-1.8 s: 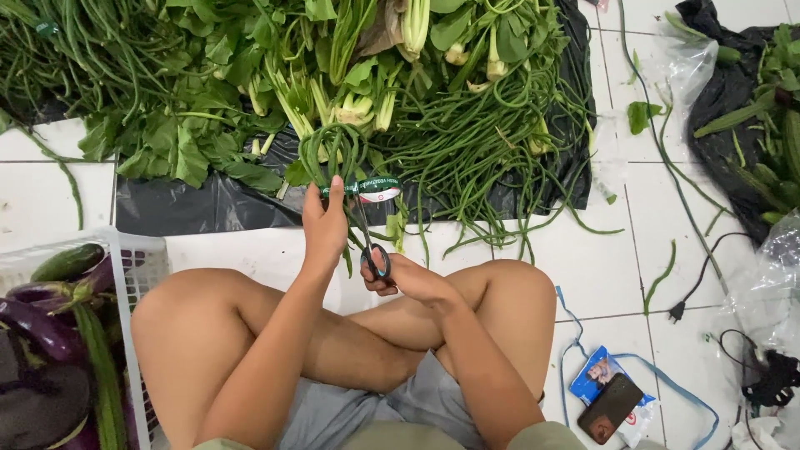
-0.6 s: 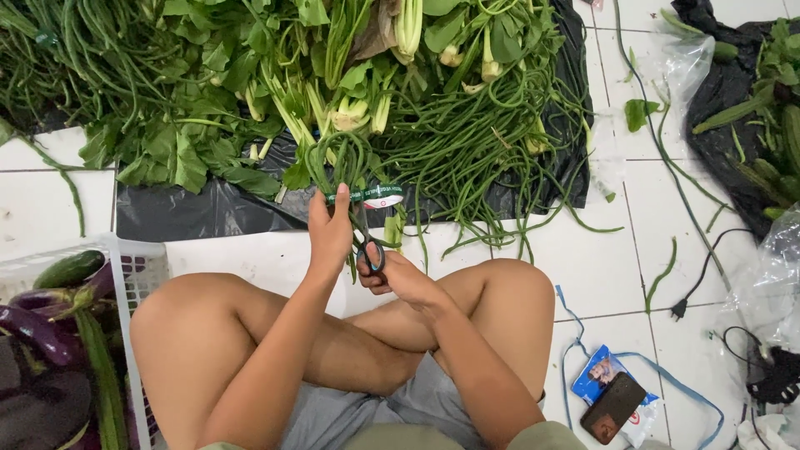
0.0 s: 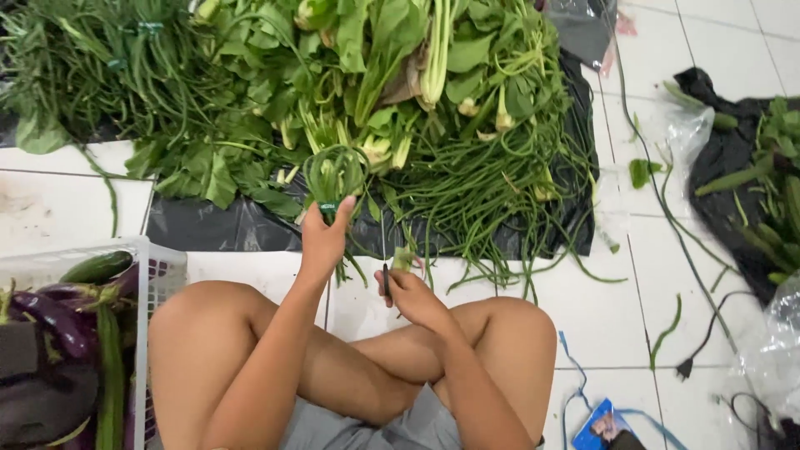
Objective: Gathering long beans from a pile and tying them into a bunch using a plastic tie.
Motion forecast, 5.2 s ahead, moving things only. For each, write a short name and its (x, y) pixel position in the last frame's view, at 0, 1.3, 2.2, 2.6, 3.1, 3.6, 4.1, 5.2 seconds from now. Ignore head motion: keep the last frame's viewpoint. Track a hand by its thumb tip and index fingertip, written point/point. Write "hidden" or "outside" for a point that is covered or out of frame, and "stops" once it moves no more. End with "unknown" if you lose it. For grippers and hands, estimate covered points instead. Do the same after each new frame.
looped bunch of long beans: (332, 194) (371, 198) (161, 29) stops
looped bunch of long beans: hidden hidden hidden hidden hidden (404, 242) (405, 232) (332, 172)
black-handled scissors: (385, 269) (374, 307) stops
left hand: (348, 202)/(343, 212) (360, 233)/(336, 217) (203, 164)/(205, 157) (294, 178)/(312, 189) (397, 224)/(399, 246) (409, 245)/(405, 252) (416, 236)/(412, 238) (326, 188)/(352, 181)
right hand: (377, 271)/(379, 295) (371, 267)/(360, 235) outside (340, 189)/(341, 202) (421, 244)/(418, 250) (453, 194)/(455, 190) stops

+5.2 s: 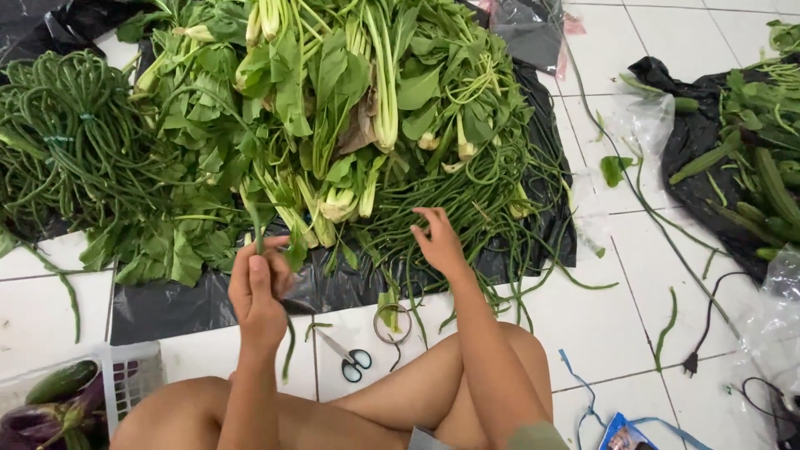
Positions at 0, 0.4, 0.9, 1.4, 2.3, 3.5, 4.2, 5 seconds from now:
looped bunch of long beans: (259, 238) (308, 241) (344, 262) (328, 267) (303, 257) (332, 264) (320, 259) (346, 274)
left hand: (254, 256)/(285, 242) (310, 256)/(331, 249) (348, 254)/(354, 259) (330, 250)/(350, 268) (295, 259)/(321, 273) (339, 257)/(342, 287) (326, 262)/(330, 282) (355, 261)/(358, 263)
right hand: (413, 226)/(413, 213) (400, 225)/(399, 217) (342, 302)/(345, 303) (316, 358)/(321, 361) (403, 243)/(414, 234) (426, 239)/(417, 232) (438, 243)/(441, 238) (332, 312)/(328, 302)

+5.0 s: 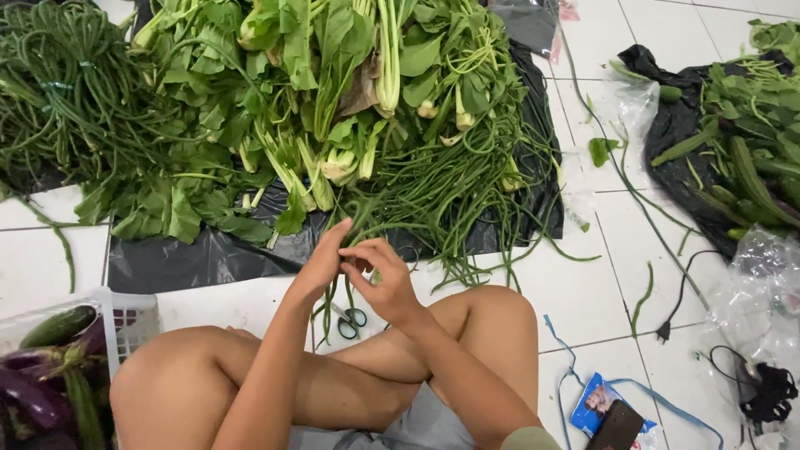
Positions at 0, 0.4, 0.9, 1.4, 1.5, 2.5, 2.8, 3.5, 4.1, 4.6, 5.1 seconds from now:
looped bunch of long beans: (352, 231) (358, 222) (324, 197) (273, 193) (287, 192) (369, 251) (354, 242) (390, 210) (363, 216) (372, 224) (368, 229)
left hand: (361, 221)/(360, 228) (359, 229)/(362, 238) (308, 207)/(324, 216) (283, 200)/(298, 207) (295, 201)/(307, 206) (389, 298)/(370, 282) (360, 278)/(353, 272) (351, 242)/(347, 254) (363, 242)/(359, 228) (380, 273)/(361, 240) (360, 258)/(351, 247)
right hand: (342, 263)/(339, 252) (372, 244)/(376, 251) (427, 201)/(419, 221) (421, 204)/(416, 213) (415, 208)/(413, 217) (366, 263)/(390, 188) (371, 250)/(369, 261) (451, 220)/(450, 245) (362, 230)/(351, 218) (345, 235)/(349, 233) (326, 253)/(362, 277)

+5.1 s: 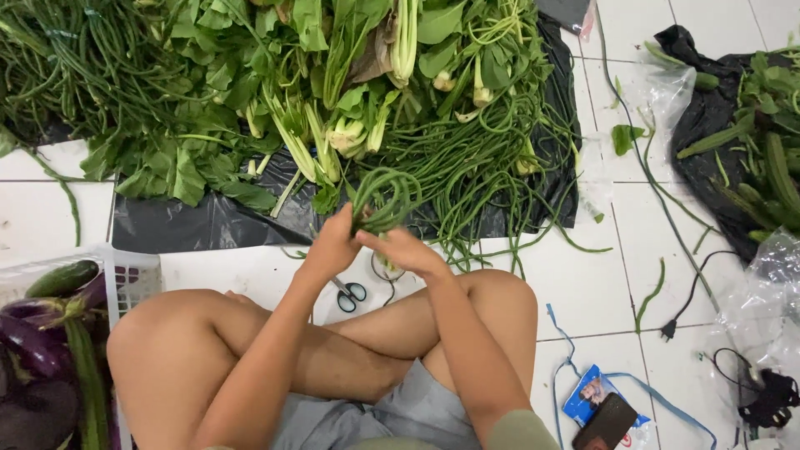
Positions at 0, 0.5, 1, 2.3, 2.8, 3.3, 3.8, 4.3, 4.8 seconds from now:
looped bunch of long beans: (379, 206) (323, 193) (319, 210) (311, 367) (342, 302) (322, 311) (306, 303) (314, 313) (361, 339)
roll of green tape: (388, 265) (389, 263) (374, 236) outside (373, 409) (362, 403) (343, 374) outside outside
left hand: (369, 235)/(361, 223) (340, 200)/(327, 222) (335, 226)/(333, 245) (359, 367)/(344, 390) (390, 316)/(346, 302) (362, 319)/(351, 325) (341, 305)/(332, 305) (339, 337)/(333, 341) (342, 362)/(339, 338)
right hand: (335, 226)/(369, 254) (402, 249)/(407, 255) (391, 234)/(396, 233) outside/(358, 443) (380, 381)/(378, 381) (365, 376)/(365, 379) (362, 424)/(361, 427) outside (366, 449)/outside

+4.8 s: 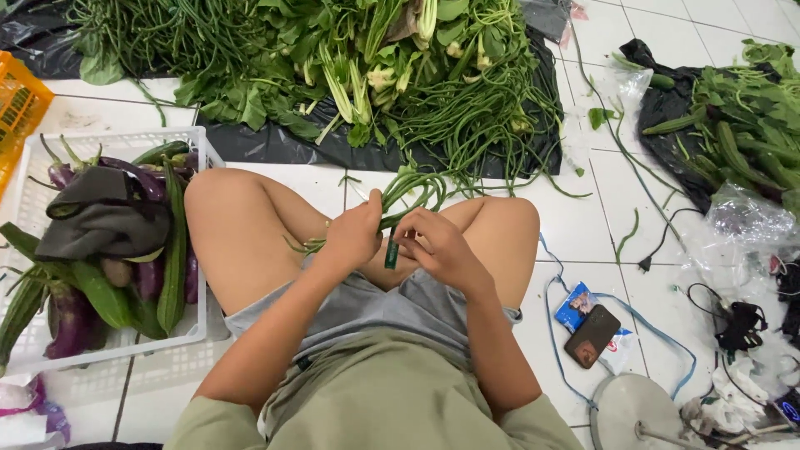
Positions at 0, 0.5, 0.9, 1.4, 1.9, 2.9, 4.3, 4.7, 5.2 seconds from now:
looped bunch of long beans: (390, 210) (394, 214) (386, 237) (389, 239) (398, 245) (399, 251) (406, 220) (425, 245) (422, 268)
roll of green tape: (392, 251) (393, 251) (389, 263) (388, 272) (388, 275) (383, 279) (395, 255) (402, 272) (395, 224)
left hand: (374, 230)/(375, 207) (371, 234)/(377, 220) (372, 237)/(381, 225) (372, 243)/(384, 229) (383, 236)/(391, 234) (374, 262)/(379, 238) (397, 219)/(382, 226) (412, 241)/(397, 246) (422, 272)/(404, 273)
right hand: (399, 240)/(398, 240) (397, 230)/(395, 231) (399, 225)/(396, 226) (401, 235)/(399, 229) (406, 239)/(403, 235) (397, 242)/(398, 252) (406, 238)/(390, 239) (418, 242)/(411, 249) (388, 196)/(383, 212)

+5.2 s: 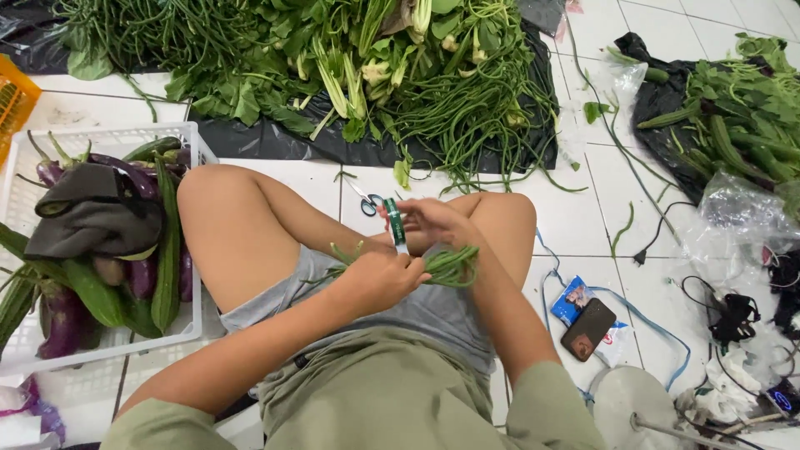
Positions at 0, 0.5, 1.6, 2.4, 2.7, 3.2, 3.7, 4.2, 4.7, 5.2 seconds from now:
looped bunch of long beans: (422, 266) (425, 251) (369, 177) (371, 178) (378, 179) (344, 183) (358, 164) (370, 140) (364, 120) (358, 127)
black-handled scissors: (366, 199) (366, 199) (366, 199) (366, 199) (366, 199) (366, 199) (374, 193) (401, 160) (452, 47) (443, 23)
roll of green tape: (395, 222) (403, 188) (394, 211) (407, 220) (394, 208) (368, 201) (384, 186) (396, 158) (390, 135) (385, 138)
left hand: (423, 271)/(404, 272) (423, 260)/(414, 247) (357, 193)/(358, 204) (363, 191)/(364, 192) (360, 178)/(373, 201) (333, 177)/(337, 184) (345, 156)/(346, 164) (363, 121)/(357, 138) (355, 118)/(356, 126) (349, 126)/(357, 132)
right hand: (388, 194)/(383, 210) (421, 147)/(394, 176) (412, 218)/(396, 214) (427, 223)/(416, 242) (409, 214)/(402, 225) (382, 194)/(382, 194) (374, 210)/(385, 203) (392, 202)/(407, 207) (437, 163)/(430, 174) (443, 158)/(434, 178)

